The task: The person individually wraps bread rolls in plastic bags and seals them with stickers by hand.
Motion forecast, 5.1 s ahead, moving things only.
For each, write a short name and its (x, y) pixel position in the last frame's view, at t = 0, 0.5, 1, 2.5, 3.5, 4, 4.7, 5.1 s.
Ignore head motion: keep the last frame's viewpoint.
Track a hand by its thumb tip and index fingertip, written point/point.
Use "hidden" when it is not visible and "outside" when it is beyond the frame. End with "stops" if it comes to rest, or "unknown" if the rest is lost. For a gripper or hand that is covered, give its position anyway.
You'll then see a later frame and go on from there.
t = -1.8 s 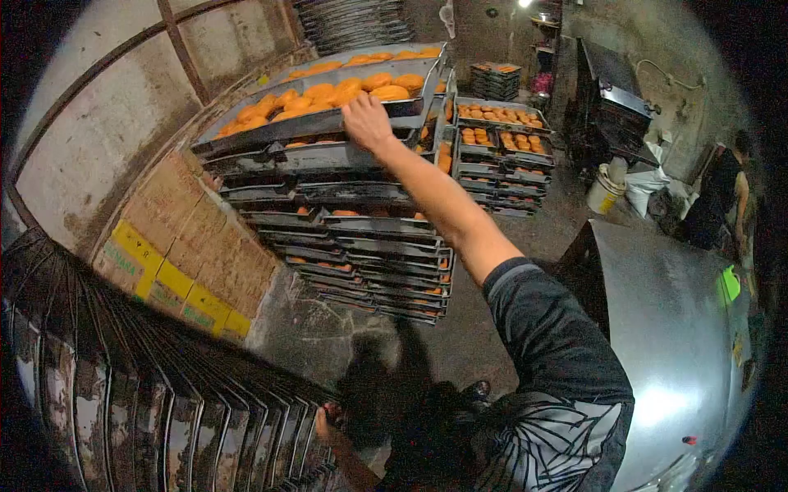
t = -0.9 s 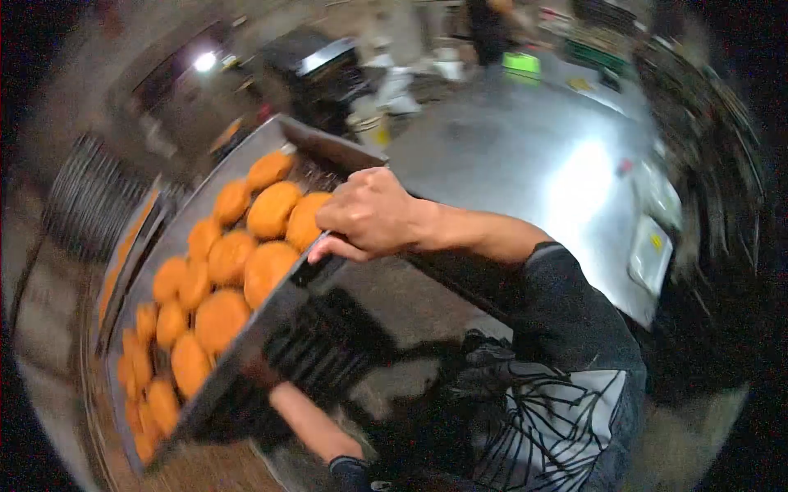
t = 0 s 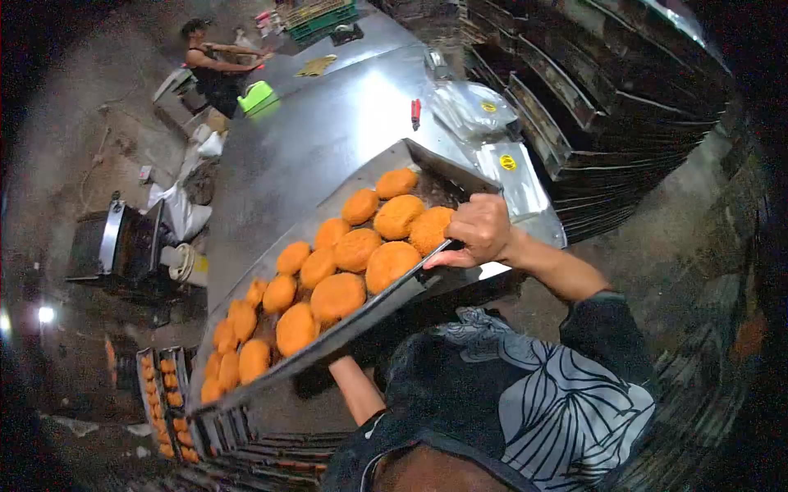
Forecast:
metal baking tray: (335, 277) (349, 192) stops
round orange bread roll: (433, 230) (433, 230) (433, 230) (433, 230) (433, 230) (433, 230) (404, 148) (324, 196)
small stack of clear plastic bags: hidden hidden hidden (513, 180) (381, 256) stops
clear bag with yellow sticker: hidden hidden hidden hidden hidden (396, 275) (304, 252) (285, 251)
left hand: (309, 301)/(318, 289) (318, 291)/(323, 289) (288, 236)/(284, 231) (338, 237)/(322, 231) (379, 269)/(382, 269) (384, 267)/(386, 264) (280, 225)/(281, 223) (257, 234)/(259, 236)
right hand: (431, 266)/(466, 239) (435, 217)/(447, 211) (401, 205)/(436, 211) (529, 174)/(536, 172) (395, 276)/(402, 271) (381, 269)/(387, 270) (404, 160)/(415, 145) (332, 212)/(331, 177)

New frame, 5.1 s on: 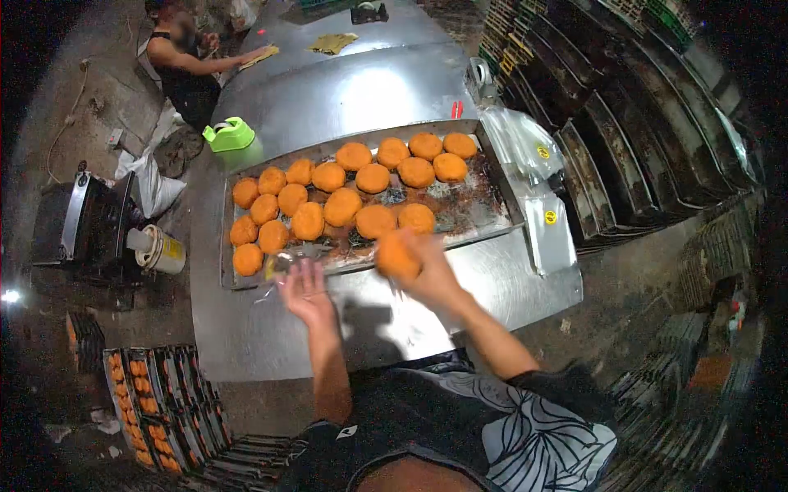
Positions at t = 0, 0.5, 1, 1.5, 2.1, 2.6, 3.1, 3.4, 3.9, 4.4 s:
round orange bread roll: (396, 255) (351, 285) (269, 82) stops
round orange bread roll: (416, 219) (416, 219) (416, 219) (416, 219) (415, 216) (357, 276) (372, 218) (372, 67) stops
clear bag with yellow sticker: (291, 271) (343, 275) (269, 82) stops
clear bag with yellow sticker: hidden hidden hidden (411, 301) (296, 272) (316, 248) (376, 207) (372, 69) stops
clear bag with yellow sticker: hidden hidden hidden hidden hidden hidden hidden hidden (435, 316) (426, 291)
left hand: (285, 279)/(282, 275) (349, 290)/(358, 277) (430, 329)/(428, 326) (438, 309)/(438, 304) (311, 275)/(312, 268) (328, 276)/(327, 253) (425, 324)/(423, 308) (416, 316)/(420, 311) (442, 325)/(444, 317) (430, 300)/(427, 295)
right hand: (400, 273)/(405, 230) (366, 306)/(395, 252) (418, 308)/(420, 299) (447, 317)/(437, 313) (399, 239)/(402, 212) (363, 302)/(366, 257) (383, 187)/(387, 176) (413, 328)/(414, 327) (455, 315)/(459, 316) (434, 302)/(432, 294)

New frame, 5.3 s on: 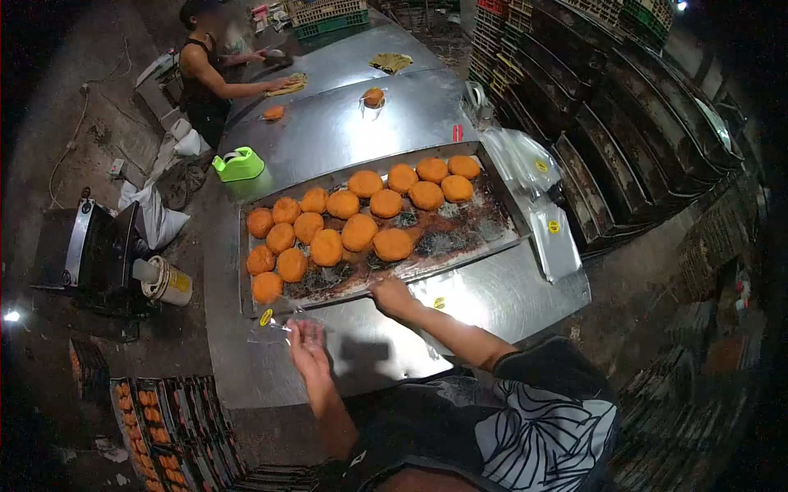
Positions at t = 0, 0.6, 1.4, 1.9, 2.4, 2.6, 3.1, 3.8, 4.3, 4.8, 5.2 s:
round orange bread roll: (358, 232) (367, 260) (364, 288) (327, 101) stops
round orange bread roll: (393, 245) (393, 245) (393, 245) (393, 245) (393, 245) (393, 245) (393, 245) (389, 277) (388, 303) (374, 95) (374, 95)
clear bag with yellow sticker: (281, 325) (276, 352) (356, 281) (328, 101) stops
clear bag with yellow sticker: hidden hidden hidden hidden (447, 330) (440, 330) (408, 250) (339, 279) (395, 293) (374, 95) (374, 95)
left hand: (292, 328)/(291, 319) (274, 360)/(280, 348) (383, 299)/(392, 289) (435, 332)/(436, 329) (466, 337)/(463, 336) (451, 337)/(451, 331) (425, 303)/(422, 296) (362, 289)/(337, 277) (445, 322)/(444, 309) (441, 319)/(446, 322) (474, 320)/(469, 316)
right hand: (370, 296)/(377, 292) (370, 268)/(363, 246) (393, 298)/(402, 269) (443, 349)/(441, 348) (472, 332)/(478, 335) (463, 324)/(471, 329) (456, 260)/(430, 254) (398, 279)/(418, 240) (414, 254)/(413, 252) (449, 349)/(448, 346) (473, 323)/(469, 316)

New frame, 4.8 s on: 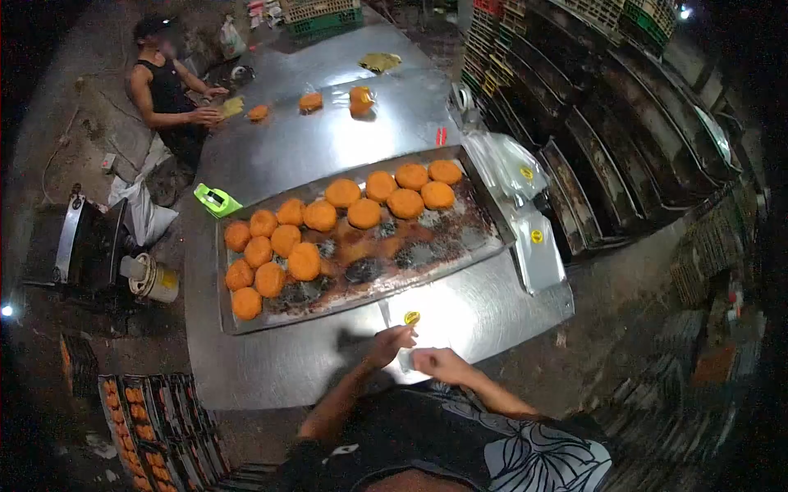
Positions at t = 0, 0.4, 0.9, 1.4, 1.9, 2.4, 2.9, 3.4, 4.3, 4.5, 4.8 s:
round orange bread roll: (445, 172) (445, 172) (445, 172) (441, 208) (355, 294) (341, 96) stops
round orange bread roll: (405, 203) (405, 203) (405, 203) (405, 203) (405, 203) (405, 203) (405, 203) (393, 225) (340, 254) (309, 107) (309, 107)
clear bag with yellow sticker: hidden (423, 332) (337, 284) (296, 313) (346, 291) (341, 96) stops
clear bag with yellow sticker: hidden hidden hidden hidden hidden hidden (400, 327) (302, 309) (347, 240) (309, 107) (309, 107)
left hand: (410, 333)/(416, 336) (443, 336)/(439, 331) (348, 284)/(341, 274) (299, 315)/(289, 307) (354, 305)/(368, 292) (407, 349)/(409, 344) (426, 320)/(422, 319) (309, 292)/(308, 285) (422, 362)/(418, 343) (412, 359)/(414, 353) (425, 343)/(425, 343)
right hand: (417, 365)/(417, 361) (443, 339)/(440, 331) (414, 226)/(412, 224) (431, 218)/(440, 218) (372, 315)/(398, 272) (407, 358)/(406, 358) (426, 323)/(422, 312) (395, 238)/(396, 216) (372, 224)/(380, 201) (399, 329)/(389, 319) (430, 354)/(430, 344)

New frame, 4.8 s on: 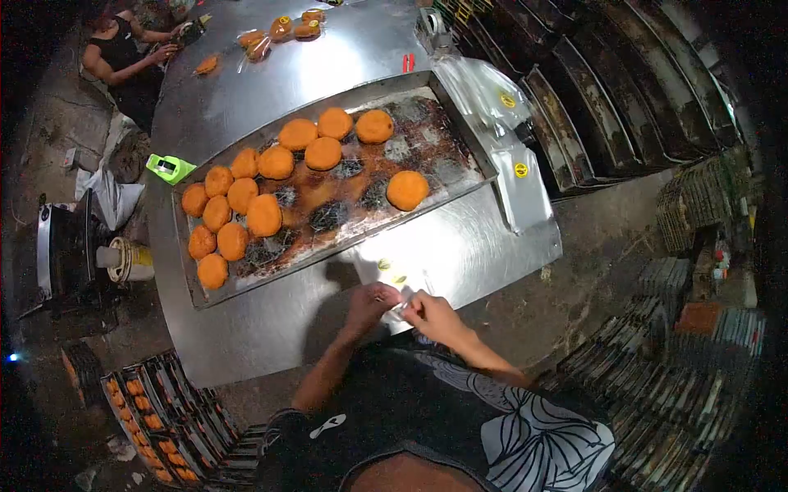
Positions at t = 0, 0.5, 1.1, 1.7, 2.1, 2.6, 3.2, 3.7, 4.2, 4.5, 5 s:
round orange bread roll: (408, 189) (408, 189) (351, 255) (321, 67) (314, 35) stops
round orange bread roll: (298, 134) (298, 134) (298, 134) (298, 134) (298, 134) (298, 134) (298, 134) (298, 134) (298, 134) (298, 134) (318, 171)
clear bag with yellow sticker: (399, 290) (349, 235) (303, 242) (320, 67) (314, 35) stops
clear bag with yellow sticker: hidden hidden hidden hidden (398, 292) (351, 284) (384, 287) (381, 274) (344, 267) (283, 234) (232, 315)
left hand: (400, 298)/(401, 296) (349, 252)/(350, 235) (317, 256)/(311, 235) (399, 318)/(399, 306) (403, 298)/(402, 296) (382, 282)/(374, 279) (392, 292)/(390, 289) (388, 284)/(385, 277) (378, 249)/(371, 242) (294, 251)/(282, 244) (232, 326)/(229, 313)
right hand: (407, 310)/(406, 298) (383, 242)/(367, 236) (347, 248)/(374, 213) (302, 215)/(301, 203) (407, 305)/(411, 295) (406, 259)/(400, 259) (400, 300)/(405, 295) (396, 279)/(404, 279) (376, 235)/(364, 245) (314, 227)/(303, 227) (321, 184)/(315, 162)

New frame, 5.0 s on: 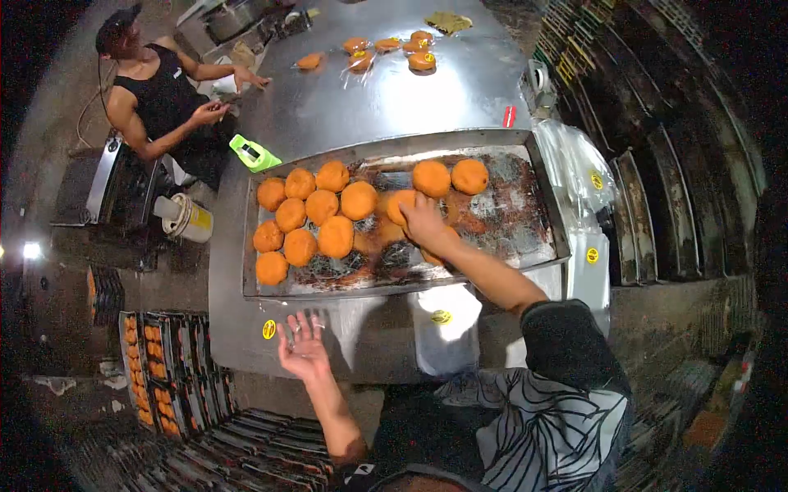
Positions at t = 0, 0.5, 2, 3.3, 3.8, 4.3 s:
round orange bread roll: (403, 207) (356, 296) (359, 49) stops
small stack of clear plastic bags: hidden hidden (588, 276) (234, 124) stops
clear bag with yellow sticker: (286, 330) (331, 282) (359, 51) stops
clear bag with yellow sticker: hidden hidden hidden (422, 341) (468, 326) (321, 300)
left hand: (280, 334)/(279, 319) (339, 306)/(356, 280) (445, 350)/(444, 341) (413, 331)/(423, 329) (484, 352)/(482, 344) (325, 306)/(327, 290)
right hand: (403, 221)/(402, 198) (365, 322)/(391, 281) (592, 287)/(602, 286) (419, 355)/(423, 354) (505, 314)/(488, 311) (442, 276)/(460, 254)

